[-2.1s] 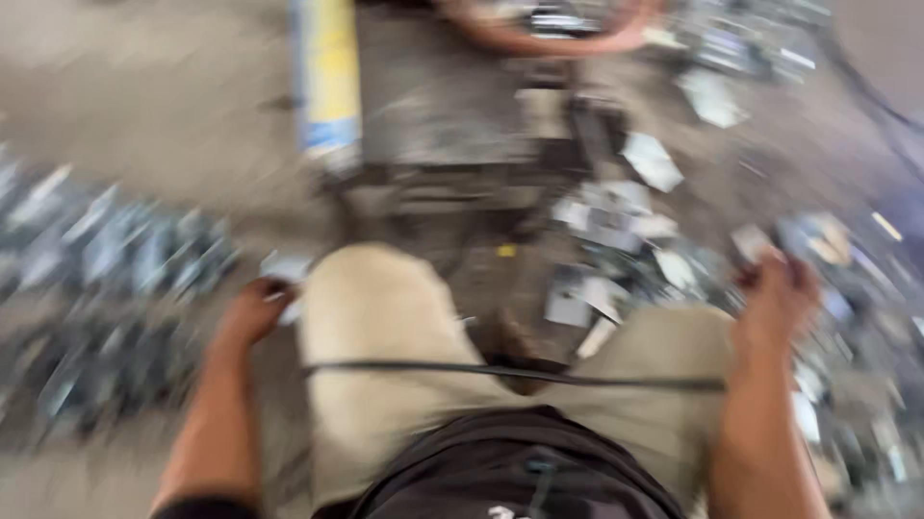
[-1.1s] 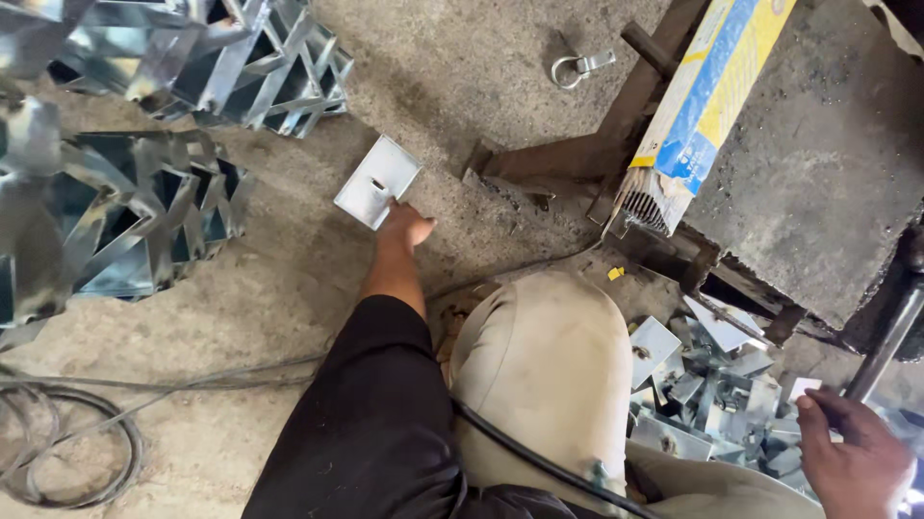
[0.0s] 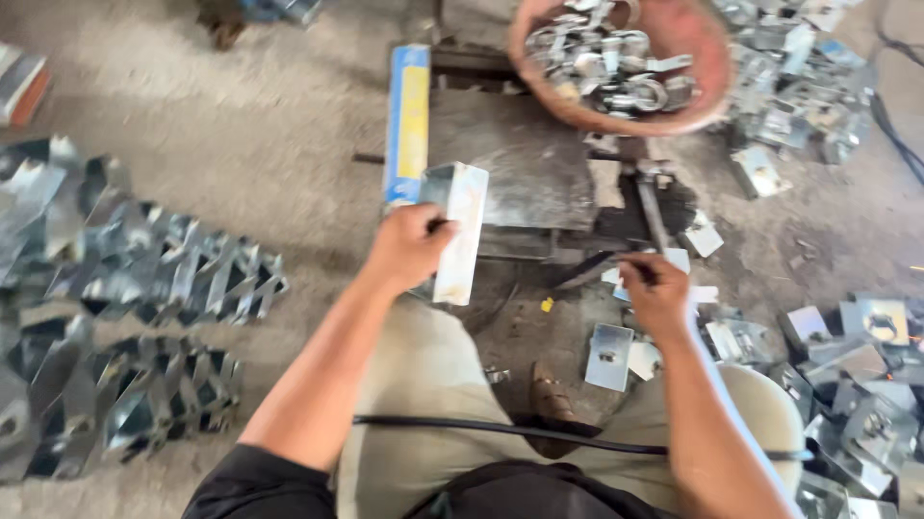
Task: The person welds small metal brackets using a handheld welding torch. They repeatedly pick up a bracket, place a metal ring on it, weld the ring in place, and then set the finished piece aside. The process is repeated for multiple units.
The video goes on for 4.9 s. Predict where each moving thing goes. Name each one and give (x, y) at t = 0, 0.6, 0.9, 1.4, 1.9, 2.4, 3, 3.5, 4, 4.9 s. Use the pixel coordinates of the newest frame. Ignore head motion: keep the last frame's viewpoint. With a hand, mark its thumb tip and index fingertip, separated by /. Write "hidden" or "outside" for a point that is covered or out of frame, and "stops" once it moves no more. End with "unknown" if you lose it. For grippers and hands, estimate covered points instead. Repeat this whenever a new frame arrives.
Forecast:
galvanized slotted metal bracket: (453, 234) (529, 234) (526, 234) (526, 234) (526, 234) (526, 234) (526, 234) (526, 234) (536, 224) (531, 183)
metal ring clamp with tab: hidden (665, 104) (665, 104) (667, 118) (700, 118) (568, 203) (533, 198) (539, 199) (534, 201) (530, 177)
steel-handled hammer: (650, 209) (650, 209) (650, 209) (650, 209) (650, 209) (650, 209) (679, 215) (658, 236) (631, 264) (663, 228)
left hand: (452, 229)/(445, 233) (589, 196)/(562, 195) (719, 154)/(689, 141) (701, 123)/(645, 131) (716, 120)/(686, 133) (575, 184)/(578, 181) (542, 175)/(539, 170) (549, 178)/(543, 171) (542, 184)/(534, 172) (527, 248)/(530, 225)
right hand: (624, 267)/(626, 261) (599, 280)/(599, 268) (608, 279)/(604, 267) (629, 282)/(625, 263) (642, 254)/(652, 231) (627, 261)/(667, 226) (669, 251)/(669, 258) (854, 268)/(832, 279) (638, 324)/(639, 343) (654, 276)/(670, 254)

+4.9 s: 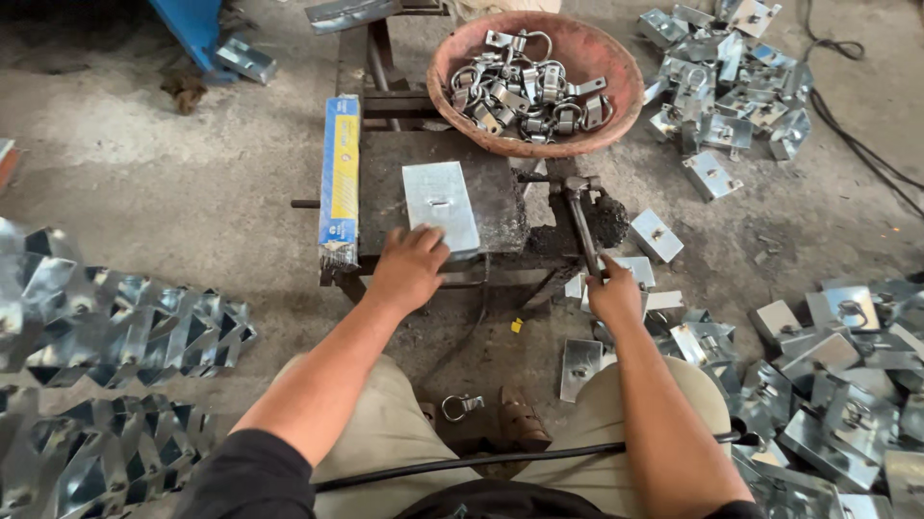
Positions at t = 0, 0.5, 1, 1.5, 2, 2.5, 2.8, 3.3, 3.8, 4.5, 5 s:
black welding electrode holder with cable: (745, 435) (767, 438) (785, 352) (535, 230) (481, 229) (483, 232) (483, 231) (480, 229) (553, 208) (585, 307) (620, 291)
left hand: (445, 267)/(443, 246) (441, 199)/(437, 196) (439, 192)/(435, 186) (431, 185)/(433, 181) (432, 186)/(432, 182) (423, 190)/(428, 175) (423, 189)/(429, 176) (427, 187)/(432, 179) (435, 181)/(432, 175) (316, 268)/(306, 273) (311, 325)/(292, 318)
right hand: (589, 277)/(603, 254) (745, 398)/(763, 416) (783, 329)/(782, 330) (543, 241)/(544, 223) (470, 264)/(498, 236) (468, 258)/(495, 226) (468, 256)/(493, 224) (467, 260)/(494, 232) (582, 212)/(542, 216) (569, 323)/(587, 299) (594, 316)/(601, 309)

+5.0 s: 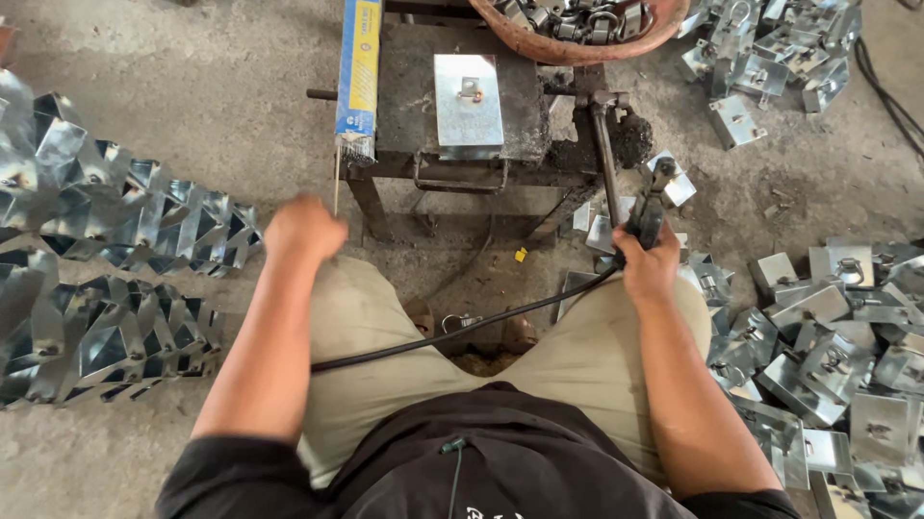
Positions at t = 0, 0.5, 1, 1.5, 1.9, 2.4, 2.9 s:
black welding electrode holder with cable: (650, 206) (628, 229) (577, 241) (578, 242) (579, 243) (589, 232) (586, 230)
thin welding rod: (338, 180) (156, 295) (491, 228) (528, 244) stops
left hand: (335, 223)/(316, 216) (133, 240)/(117, 242) (467, 258)/(467, 243) (508, 263)/(519, 245) (502, 263)/(517, 243) (497, 258)/(506, 241) (479, 261)/(494, 245)
right hand: (619, 234)/(626, 228) (603, 250)/(612, 242) (569, 269)/(587, 241) (573, 272)/(581, 249) (571, 272)/(585, 250) (570, 268)/(580, 258) (575, 265)/(582, 258)

